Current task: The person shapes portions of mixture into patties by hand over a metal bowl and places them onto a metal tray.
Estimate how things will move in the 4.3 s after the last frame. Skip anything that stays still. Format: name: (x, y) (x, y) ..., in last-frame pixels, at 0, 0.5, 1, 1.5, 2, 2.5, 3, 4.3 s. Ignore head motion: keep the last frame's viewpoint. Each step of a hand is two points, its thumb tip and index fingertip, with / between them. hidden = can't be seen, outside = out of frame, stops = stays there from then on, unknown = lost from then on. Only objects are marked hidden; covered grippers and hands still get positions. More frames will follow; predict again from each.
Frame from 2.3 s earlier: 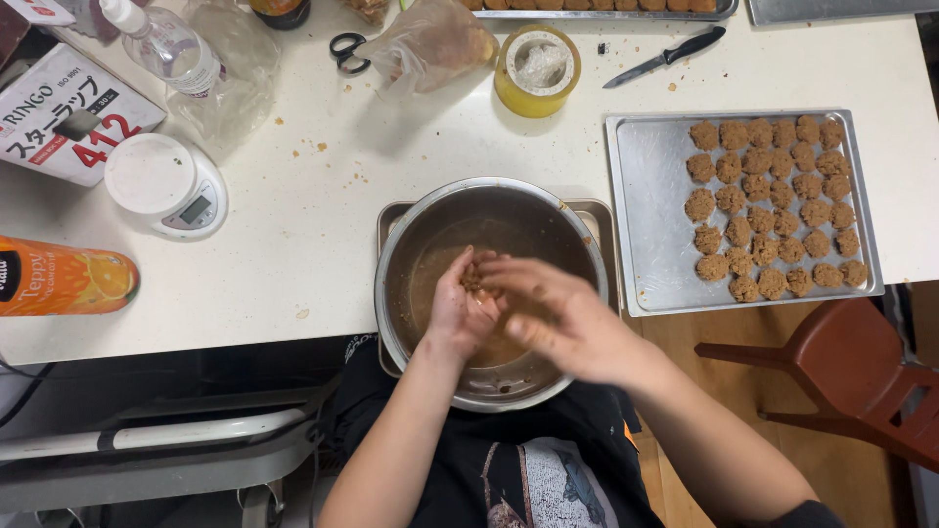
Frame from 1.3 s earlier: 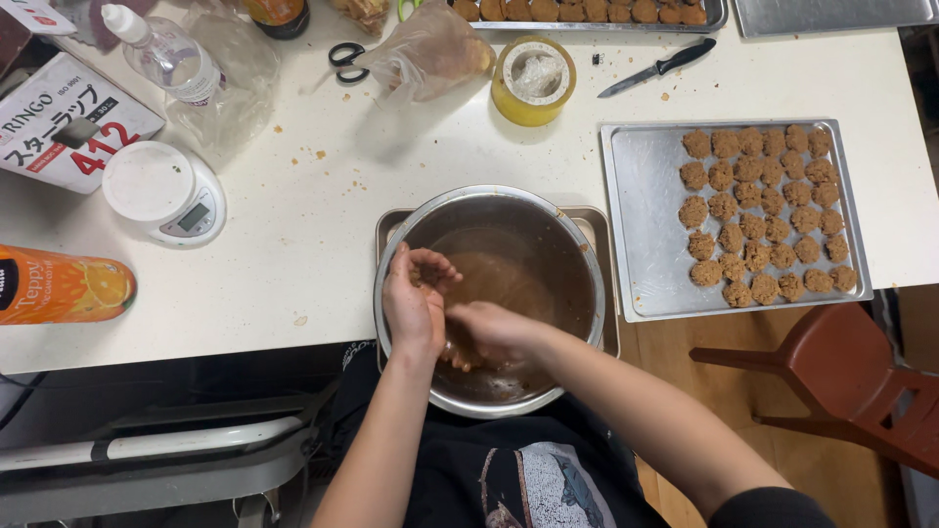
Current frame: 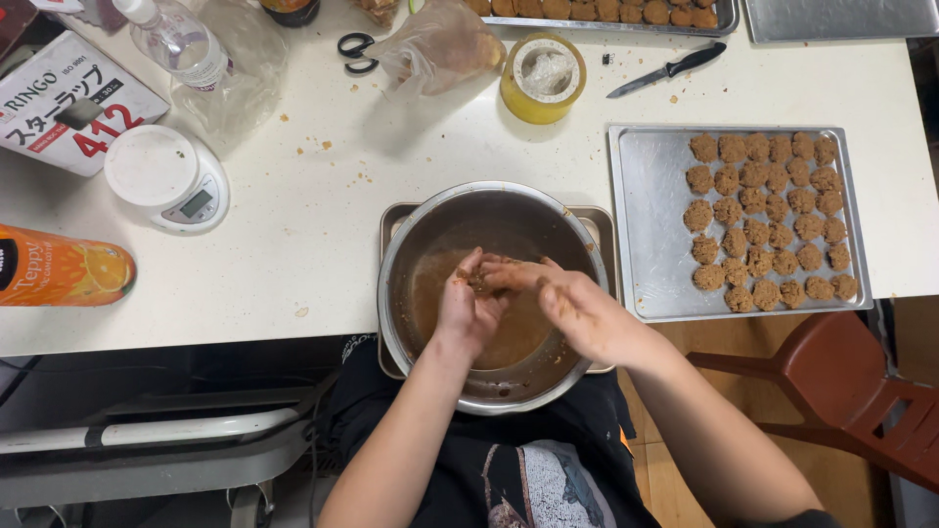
lump of brown mixture: (478, 280) (460, 277) (436, 268) (468, 275) (501, 282) (490, 282) (464, 301) (440, 281)
left hand: (473, 252)/(494, 258) (440, 243)/(464, 255) (430, 240)/(444, 244) (455, 251)/(476, 256) (485, 257)/(509, 252) (475, 248)/(491, 258) (438, 248)/(447, 286) (407, 240)/(441, 248)
right hand: (542, 294)/(494, 278) (496, 231)/(493, 240) (443, 286)/(432, 295) (528, 215)/(508, 251) (532, 276)/(503, 261) (549, 295)/(493, 262) (506, 251)/(505, 247) (506, 233)/(485, 269)

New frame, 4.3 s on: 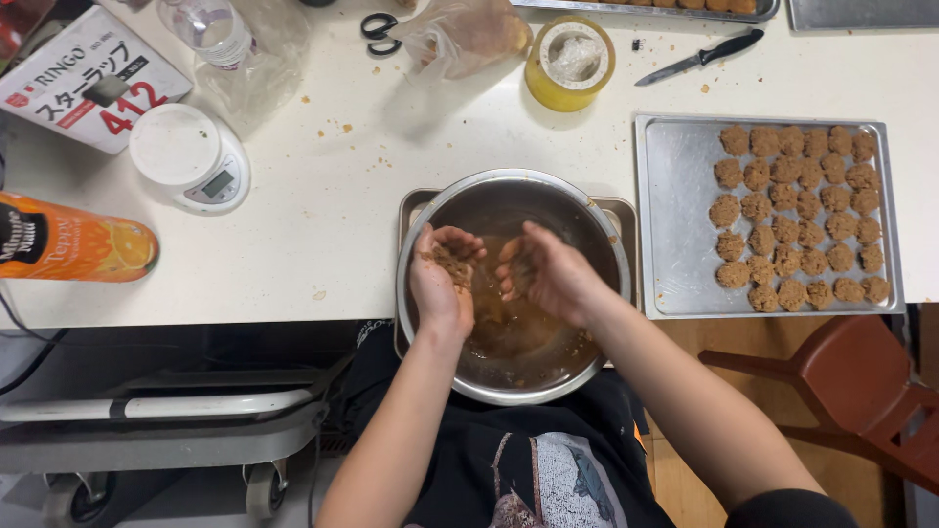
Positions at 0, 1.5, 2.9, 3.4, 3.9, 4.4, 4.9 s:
lump of brown mixture: (455, 270) hidden (521, 290) (515, 289) (469, 280) (456, 271) (482, 266)
left hand: (422, 227)/(457, 237) (465, 232)/(462, 270) (495, 238)/(532, 245) (496, 245)/(519, 237) (454, 231)/(465, 257) (437, 225)/(450, 250) (463, 240)/(487, 240)
right hand: (523, 223)/(500, 259) (505, 234)/(513, 233) (577, 252)/(528, 258) (607, 313)/(510, 267) (520, 227)/(514, 226) (448, 282)/(435, 293) (559, 195)/(514, 236)

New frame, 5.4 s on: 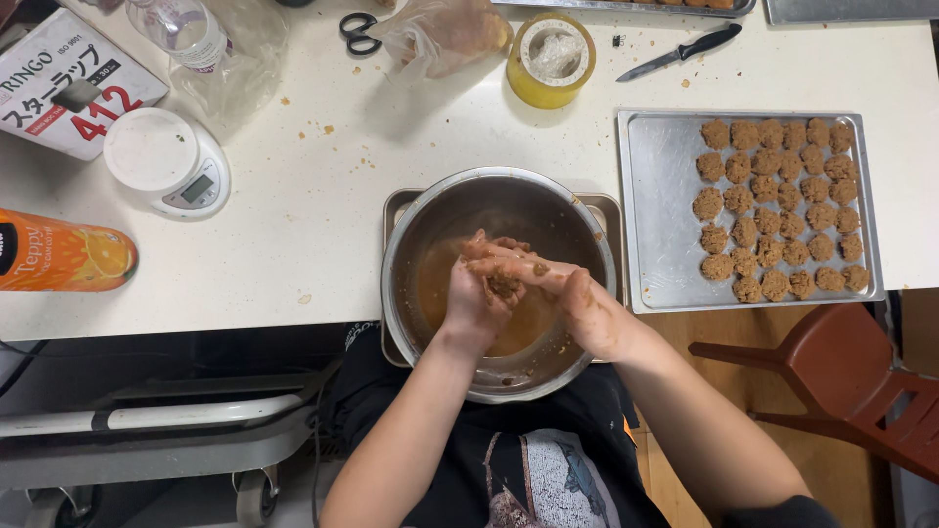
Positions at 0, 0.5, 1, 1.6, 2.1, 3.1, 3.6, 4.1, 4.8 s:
lump of brown mixture: (503, 285) hidden hidden hidden (520, 276) hidden hidden hidden hidden
left hand: (478, 237)/(508, 242) (477, 228)/(482, 263) (551, 277)/(535, 285) (494, 247)/(498, 240) (502, 252)/(516, 249) (453, 230)/(480, 258) (459, 235)/(475, 276) stops
right hand: (584, 276)/(491, 263) (630, 257)/(522, 246) (548, 256)/(503, 264) (559, 218)/(563, 264) (539, 226)/(549, 266) (617, 298)/(540, 251) (602, 258)/(536, 249) (599, 255)/(535, 251) (572, 255)/(523, 251)

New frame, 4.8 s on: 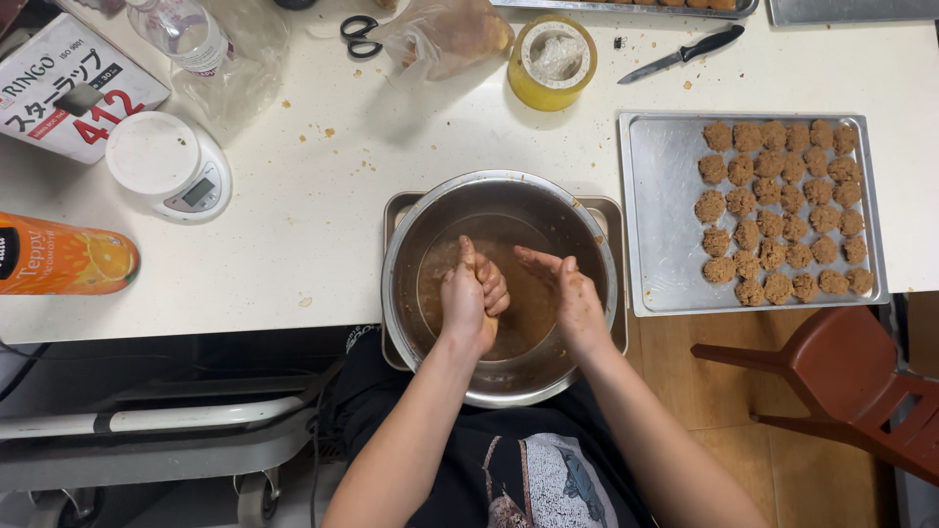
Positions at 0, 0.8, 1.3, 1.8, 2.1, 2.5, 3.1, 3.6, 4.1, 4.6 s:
lump of brown mixture: hidden hidden hidden hidden hidden (499, 284) (495, 288) (474, 264) (486, 278) (492, 296)
left hand: (459, 236)/(478, 274) (513, 272)/(508, 247) (508, 265)/(508, 249) (522, 273)/(511, 245) (466, 243)/(524, 244) (497, 255)/(509, 243) (489, 244)/(504, 246) (467, 225)/(477, 226) (467, 233)/(504, 229) (479, 246)/(524, 243)
right hand: (574, 257)/(524, 253) (546, 237)/(535, 267) (573, 227)/(561, 282) (562, 230)/(556, 271) (534, 292)/(504, 279) (651, 256)/(566, 234) (552, 237)/(495, 241) (614, 278)/(517, 280) (568, 254)/(501, 255) (613, 219)/(543, 219)

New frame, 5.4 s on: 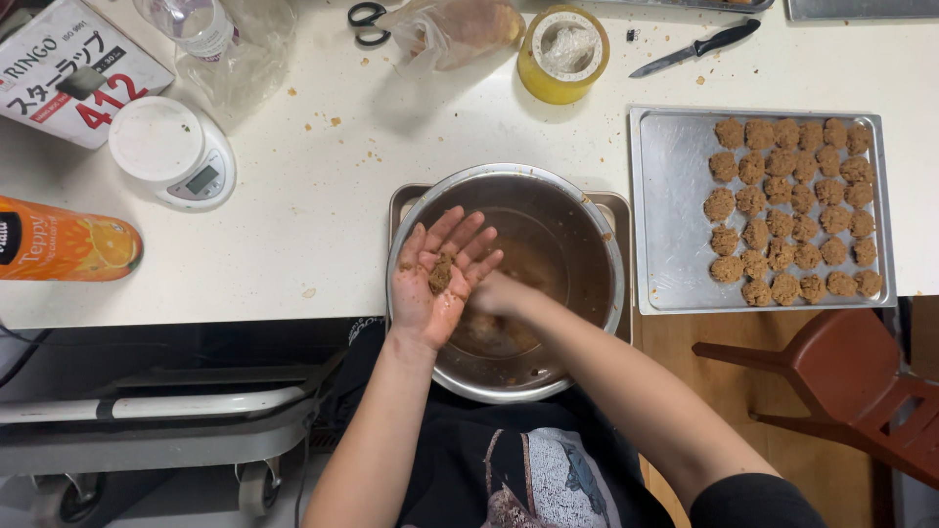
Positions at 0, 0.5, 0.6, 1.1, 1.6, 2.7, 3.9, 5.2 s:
lump of brown mixture: (440, 274) (437, 268) (440, 265) (495, 274) (513, 281) (505, 275) (463, 263) (519, 282)
left hand: (418, 225)/(460, 210) (418, 222)/(454, 208) (423, 221)/(455, 210) (466, 236)/(495, 233) (490, 234)/(521, 242) (494, 235)/(515, 241) (441, 220)/(461, 225) (506, 245)/(540, 239)
right hand: (453, 294)/(444, 289) (481, 274)/(466, 306) (505, 244)/(488, 289) (582, 201)/(541, 235) (571, 262)/(501, 271) (616, 295)/(525, 249) (520, 246)/(506, 296) (634, 300)/(525, 270)

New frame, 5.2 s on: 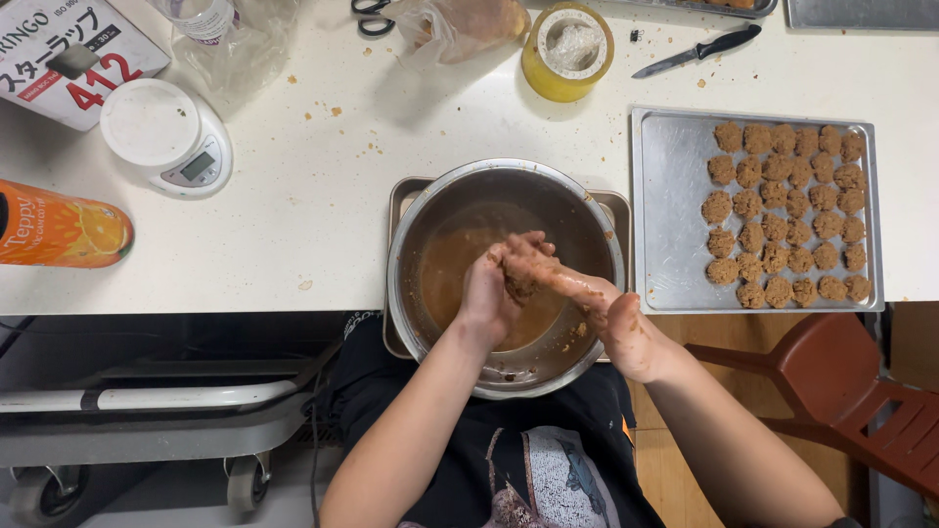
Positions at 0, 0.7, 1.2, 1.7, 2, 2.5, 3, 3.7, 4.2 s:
lump of brown mixture: (518, 282) (462, 265) (453, 255) (450, 253) (509, 269) (517, 282) (518, 271) (535, 271) (536, 277)
left hand: (504, 243)/(539, 238) (438, 214)/(459, 229) (425, 211)/(452, 224) (423, 208)/(451, 218) (488, 218)/(516, 229) (501, 245)/(526, 236) (502, 226)/(528, 243) (505, 238)/(515, 219) (524, 243)/(534, 235)
right hand: (638, 303)/(525, 270) (513, 203)/(510, 204) (454, 255)/(428, 263) (560, 230)/(517, 261) (589, 217)/(540, 225) (596, 298)/(506, 264) (591, 258)/(571, 213) (551, 230)/(547, 259) (553, 223)/(541, 252)

